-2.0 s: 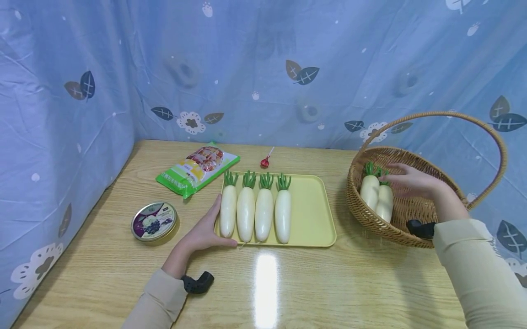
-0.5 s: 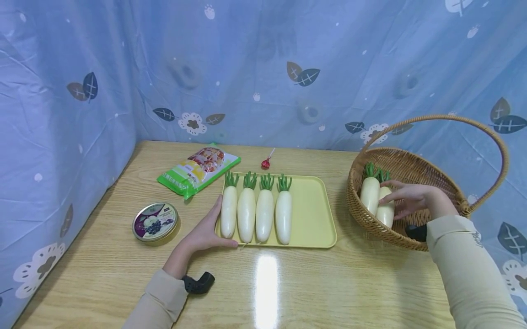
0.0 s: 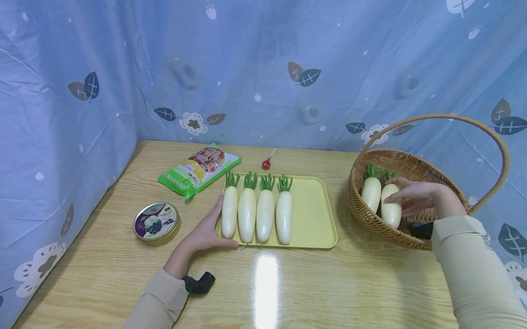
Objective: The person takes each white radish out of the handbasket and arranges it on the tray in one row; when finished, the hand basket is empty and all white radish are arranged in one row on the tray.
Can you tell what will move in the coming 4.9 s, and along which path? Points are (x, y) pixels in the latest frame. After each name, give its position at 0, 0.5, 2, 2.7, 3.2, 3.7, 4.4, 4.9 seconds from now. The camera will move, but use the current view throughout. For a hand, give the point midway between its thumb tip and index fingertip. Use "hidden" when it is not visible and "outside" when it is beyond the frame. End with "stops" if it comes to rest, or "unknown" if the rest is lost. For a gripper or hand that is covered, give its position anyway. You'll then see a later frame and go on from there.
white radish with green top: (391, 202) (399, 195) (399, 190) (382, 192) (362, 195) (342, 196) (318, 202) (311, 209)
right hand: (388, 192) (397, 183) (395, 172) (380, 174) (360, 175) (340, 177) (315, 186) (308, 194)

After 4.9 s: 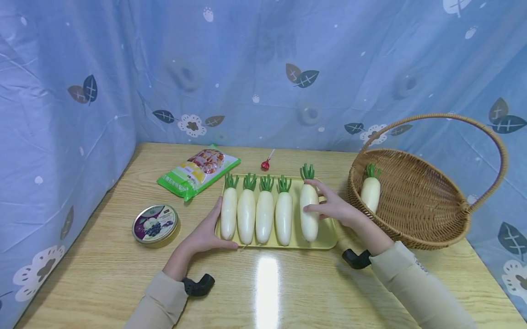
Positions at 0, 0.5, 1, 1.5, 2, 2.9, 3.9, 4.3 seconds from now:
white radish with green top: (310, 209) (304, 214) (301, 215) stops
right hand: (307, 194) (301, 200) (298, 202) (296, 203) (296, 202) (306, 198) (325, 183) (344, 173)

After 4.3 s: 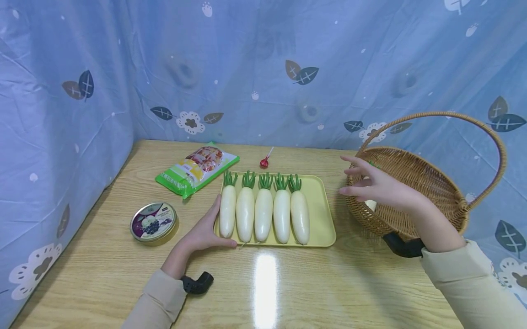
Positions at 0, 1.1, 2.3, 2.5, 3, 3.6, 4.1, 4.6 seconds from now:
white radish with green top: (370, 201) (370, 201) (369, 191) (370, 191) (368, 193) (369, 193) (371, 189) (372, 187)
right hand: (344, 171) (369, 162) (368, 176) (368, 178) (365, 182) (366, 182) (369, 177) (372, 174)

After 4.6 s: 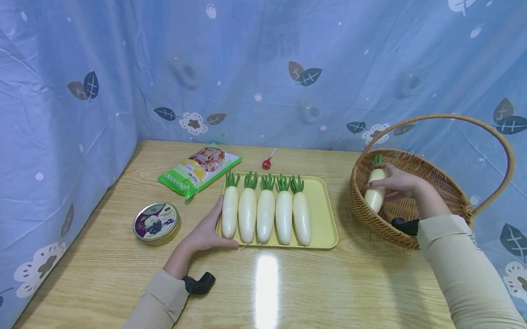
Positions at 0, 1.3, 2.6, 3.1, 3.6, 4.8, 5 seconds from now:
white radish with green top: (375, 188) (390, 183) (371, 198) (356, 200) (341, 201) (322, 211) (321, 212)
right hand: (374, 175) (392, 162) (371, 178) (356, 180) (340, 183) (319, 195) (318, 196)

